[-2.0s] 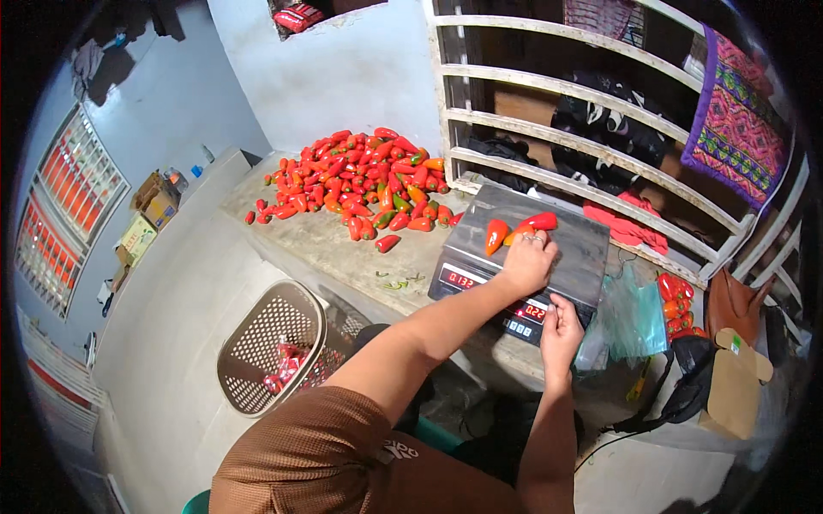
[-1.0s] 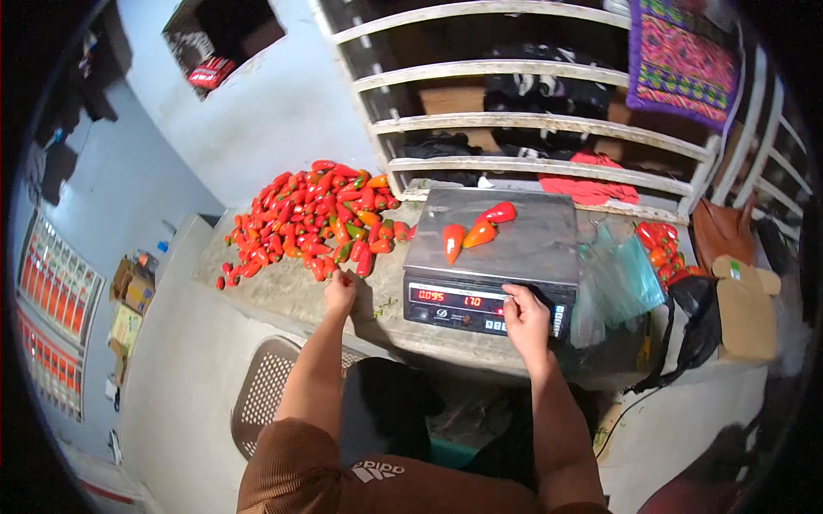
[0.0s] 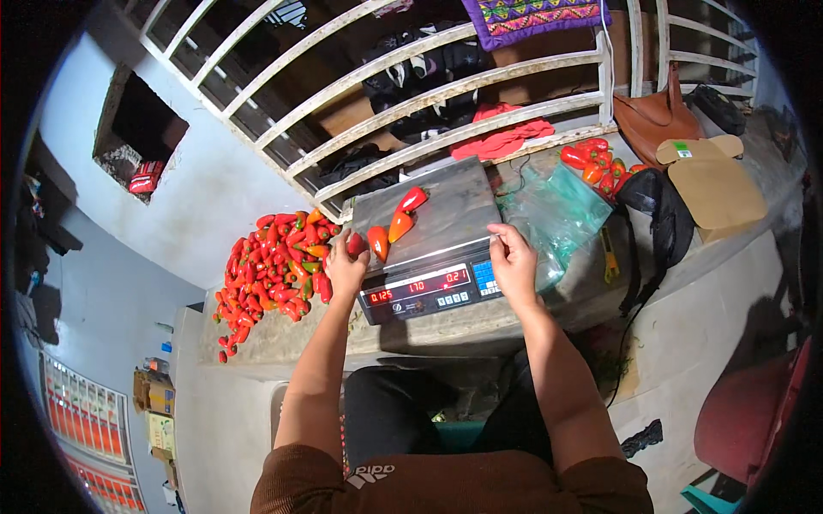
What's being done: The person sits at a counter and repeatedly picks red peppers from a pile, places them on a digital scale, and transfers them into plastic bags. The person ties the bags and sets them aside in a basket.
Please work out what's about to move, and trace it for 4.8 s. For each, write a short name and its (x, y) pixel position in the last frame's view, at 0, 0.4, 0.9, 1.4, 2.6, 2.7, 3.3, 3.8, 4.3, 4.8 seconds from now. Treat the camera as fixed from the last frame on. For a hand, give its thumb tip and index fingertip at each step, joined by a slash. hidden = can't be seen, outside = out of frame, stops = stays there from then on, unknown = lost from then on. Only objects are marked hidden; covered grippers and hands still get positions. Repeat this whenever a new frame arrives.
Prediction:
small red pepper: (355, 243) (351, 250) (342, 296) hidden (309, 320) (306, 320) stops
orange-red pepper: hidden hidden hidden hidden (339, 271) (339, 271) (348, 273) (323, 261) (351, 252) (385, 241)
left hand: (366, 254)/(347, 232) (359, 257)/(345, 238) (332, 299)/(329, 295) (357, 310)/(352, 301) (321, 329)/(323, 322) (319, 327)/(319, 322) (347, 283)/(336, 273) (324, 268)/(324, 255) (428, 235)/(425, 212) (425, 213)/(413, 196)
right hand: (495, 240)/(492, 229) (488, 243)/(485, 232) (495, 245)/(490, 235) (460, 251)/(455, 242) (480, 253)/(476, 245) (474, 256)/(469, 248) (400, 308)/(391, 304) (406, 306)/(397, 302) (401, 324)/(397, 319) (407, 322)/(402, 317)

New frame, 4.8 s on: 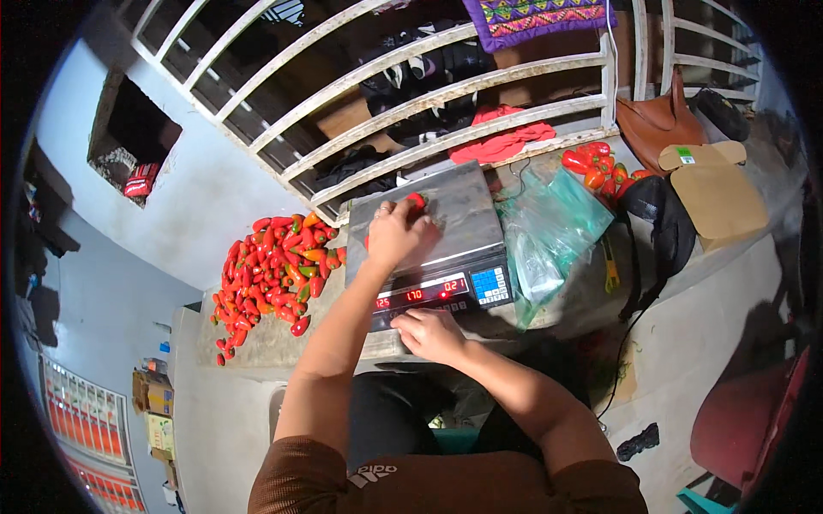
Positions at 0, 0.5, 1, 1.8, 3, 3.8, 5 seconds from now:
glossy red pepper: (414, 202) (410, 206) (338, 180) (317, 305) stops
orange-red pepper: (383, 249) (423, 237) stops
left hand: (423, 221)/(411, 203) (409, 202)/(402, 197) (347, 186)/(333, 181) (320, 316)/(314, 308) (364, 236)/(361, 220) (351, 245)/(356, 212) (333, 251)/(324, 241)
right hand: (405, 333)/(400, 327) (402, 339)/(397, 332) (407, 337)/(404, 332) (407, 349)/(405, 345) (397, 351)/(399, 350) (402, 345)/(403, 343) (408, 346)/(406, 343)

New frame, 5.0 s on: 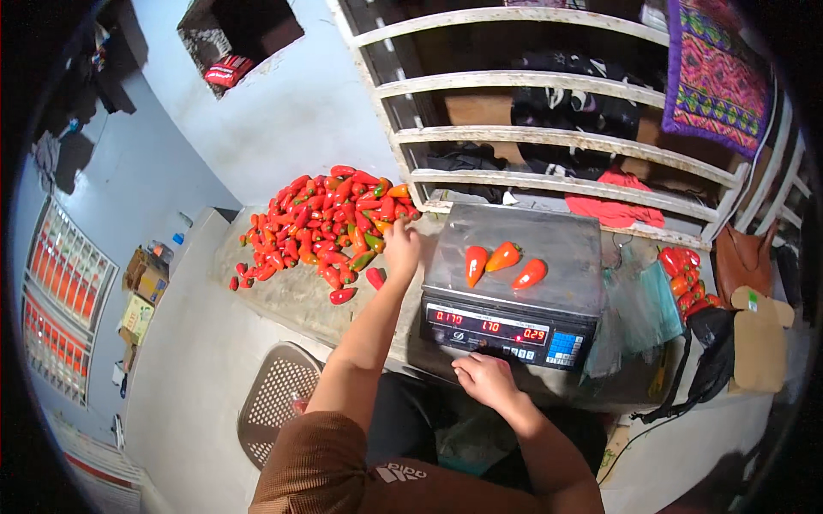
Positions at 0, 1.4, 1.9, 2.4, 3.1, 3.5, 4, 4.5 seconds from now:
red pepper: hidden (418, 213) (489, 231) (490, 231) (494, 222) hidden hidden hidden
left hand: (417, 234)/(411, 220) (416, 226)/(410, 215) (480, 235)/(482, 217) (483, 229)/(482, 212) (483, 229)/(478, 205) (387, 256)/(386, 250) (421, 246)/(417, 237) (439, 261)/(436, 239)
right hand: (461, 369)/(459, 366) (444, 371)/(446, 369) (450, 370)/(451, 367) (454, 368)/(455, 364) stops

